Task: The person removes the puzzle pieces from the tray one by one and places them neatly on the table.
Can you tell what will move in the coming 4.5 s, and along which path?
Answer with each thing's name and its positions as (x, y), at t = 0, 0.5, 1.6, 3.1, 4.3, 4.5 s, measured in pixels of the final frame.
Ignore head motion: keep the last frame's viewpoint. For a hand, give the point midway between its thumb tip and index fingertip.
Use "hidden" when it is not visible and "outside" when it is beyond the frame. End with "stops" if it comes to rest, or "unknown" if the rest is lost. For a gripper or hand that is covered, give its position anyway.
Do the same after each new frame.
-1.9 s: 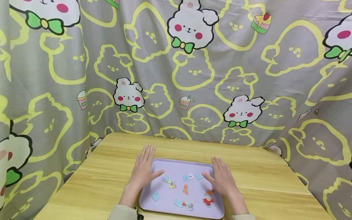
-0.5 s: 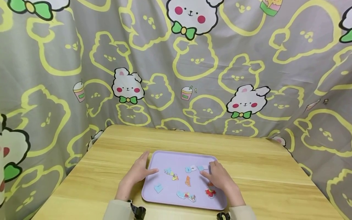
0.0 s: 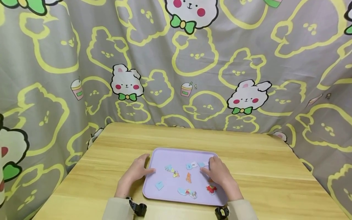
light blue and white puzzle piece: (201, 165) (201, 165) (203, 165) (207, 164) (220, 165) (222, 165)
right hand: (206, 168) (205, 168) (206, 168) (208, 167) (223, 168) (225, 168)

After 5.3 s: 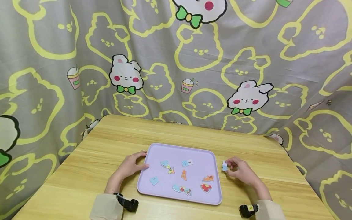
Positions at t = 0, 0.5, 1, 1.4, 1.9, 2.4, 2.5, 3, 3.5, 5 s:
right hand: (227, 169) (226, 170) (226, 170) (225, 170) (225, 170) (223, 172) (222, 172) (219, 178) (216, 182) (206, 181)

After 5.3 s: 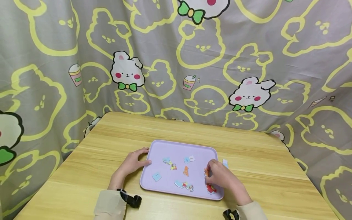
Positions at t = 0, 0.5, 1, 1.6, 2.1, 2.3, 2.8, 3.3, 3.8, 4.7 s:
orange puzzle piece: (207, 172) (206, 172) (206, 169) (210, 169) (215, 168) (216, 168) (223, 167) (229, 167) (233, 167) (234, 165)
right hand: (209, 177) (207, 176) (207, 172) (210, 171) (215, 170) (217, 170) (224, 170) (230, 170) (236, 169) (236, 166)

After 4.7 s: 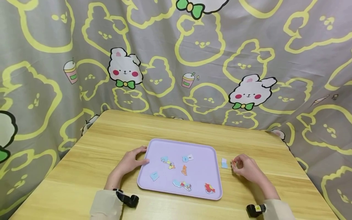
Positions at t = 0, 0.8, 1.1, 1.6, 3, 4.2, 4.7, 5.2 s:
right hand: (236, 166) (235, 166) (233, 165) (224, 162) (195, 163) (186, 162) (184, 160) (185, 159)

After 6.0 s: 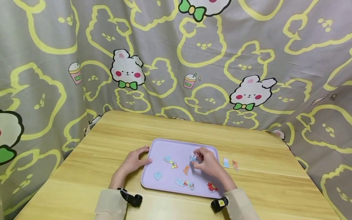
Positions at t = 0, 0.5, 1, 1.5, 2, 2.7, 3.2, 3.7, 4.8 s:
blue and white puzzle piece with dark marks: (194, 158) (201, 158) (206, 159) (212, 160) (219, 161) (227, 162) (235, 165) (241, 166) (246, 177)
right hand: (193, 159) (201, 160) (206, 161) (212, 162) (219, 163) (230, 166) (237, 167) (242, 168) (246, 170)

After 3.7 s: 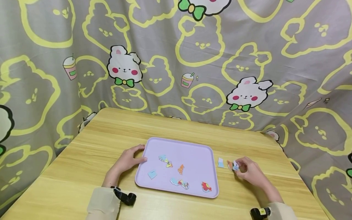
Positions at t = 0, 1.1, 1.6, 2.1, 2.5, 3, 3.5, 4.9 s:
blue and white puzzle piece with dark marks: (236, 166) (241, 177) (240, 177) (240, 176) (240, 176) (240, 175) (241, 173) (240, 169)
right hand: (237, 168) (241, 170) (241, 172) (241, 176) (241, 178) (241, 178) (241, 175) (240, 170)

